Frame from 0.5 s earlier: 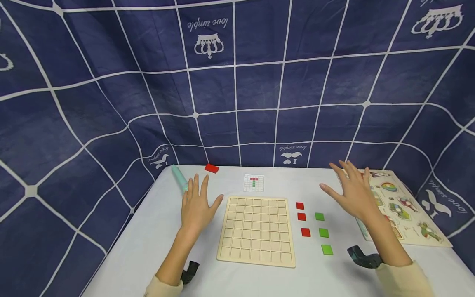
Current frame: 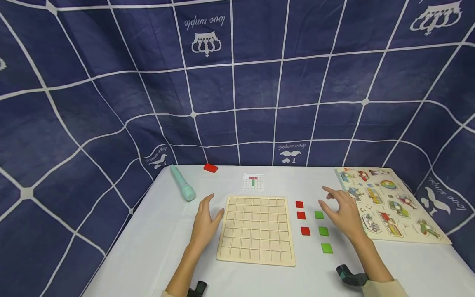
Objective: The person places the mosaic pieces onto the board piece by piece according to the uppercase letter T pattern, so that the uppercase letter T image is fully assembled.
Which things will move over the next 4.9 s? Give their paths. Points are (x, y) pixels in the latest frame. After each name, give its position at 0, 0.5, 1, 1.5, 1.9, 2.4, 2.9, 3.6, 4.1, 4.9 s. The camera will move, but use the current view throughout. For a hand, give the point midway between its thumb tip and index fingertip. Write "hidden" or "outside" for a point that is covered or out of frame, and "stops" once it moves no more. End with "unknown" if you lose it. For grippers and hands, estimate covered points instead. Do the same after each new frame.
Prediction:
red square mosaic tile: (299, 204) (299, 204) (299, 204) (299, 203) (299, 204) (300, 207) (281, 214) (264, 208) stops
left hand: (214, 204) (220, 217) (227, 231) (227, 232) unknown
right hand: (322, 197) (314, 208) (305, 206) (303, 207) (303, 207) (303, 210) (283, 217) (265, 211) (265, 211) (278, 215)

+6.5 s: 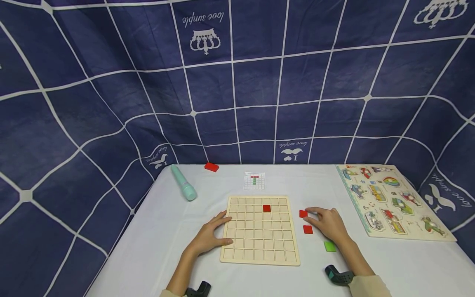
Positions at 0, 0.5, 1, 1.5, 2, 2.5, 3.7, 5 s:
red square mosaic tile: (303, 214) (299, 212) (274, 216) (262, 210) (258, 207) stops
right hand: (305, 217) (300, 215) (274, 219) (261, 213) (257, 209) (257, 210) (298, 224) (306, 234)

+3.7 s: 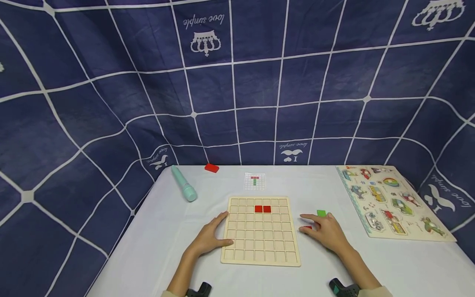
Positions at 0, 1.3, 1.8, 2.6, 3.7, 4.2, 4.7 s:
red square mosaic tile: (310, 227) (308, 229) (308, 230) (308, 229) (294, 228) (262, 224) (251, 210)
right hand: (299, 225) (307, 234) (308, 235) (308, 233) (293, 232) (261, 227) (249, 212)

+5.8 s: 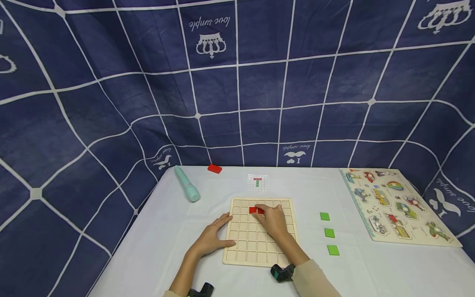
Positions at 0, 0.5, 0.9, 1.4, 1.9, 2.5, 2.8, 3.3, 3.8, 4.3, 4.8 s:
green square mosaic tile: (324, 216) (324, 216) (324, 216) (324, 216) (325, 216) (325, 216) (323, 214) (294, 216) (263, 217) stops
right hand: (252, 212) (276, 217) (316, 216) (324, 218) (325, 218) (326, 219) (323, 217) (293, 219) (262, 220) stops

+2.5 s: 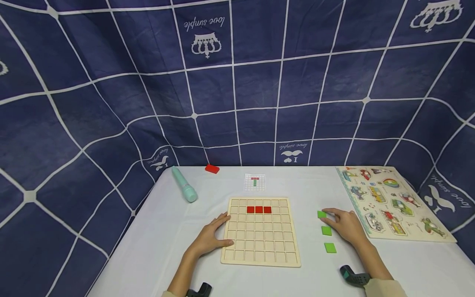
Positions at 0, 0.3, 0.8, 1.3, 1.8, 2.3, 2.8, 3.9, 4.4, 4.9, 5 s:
green square mosaic tile: (321, 214) (319, 213) (291, 215) (260, 216) stops
green square mosaic tile: (327, 231) (327, 231) (327, 231) (327, 231) (327, 231) (327, 231) hidden (326, 231) (326, 231) (319, 228) (310, 228)
right hand: (323, 217) (320, 215) (290, 217) (259, 219) (256, 220) (260, 221) (296, 228) (325, 235) (327, 235) (318, 232) (308, 231)

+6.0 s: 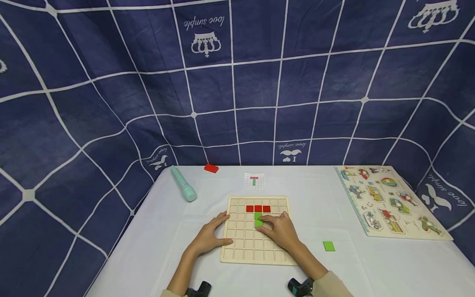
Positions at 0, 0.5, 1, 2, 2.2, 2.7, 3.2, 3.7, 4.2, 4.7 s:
green square mosaic tile: (329, 246) (329, 246) (329, 246) (329, 246) (329, 246) (329, 246) (329, 246) (328, 244) (315, 239) (278, 236)
right hand: (255, 227) (255, 227) (263, 230) (329, 250) (329, 250) (329, 251) (330, 251) (329, 250) (315, 244) (277, 242)

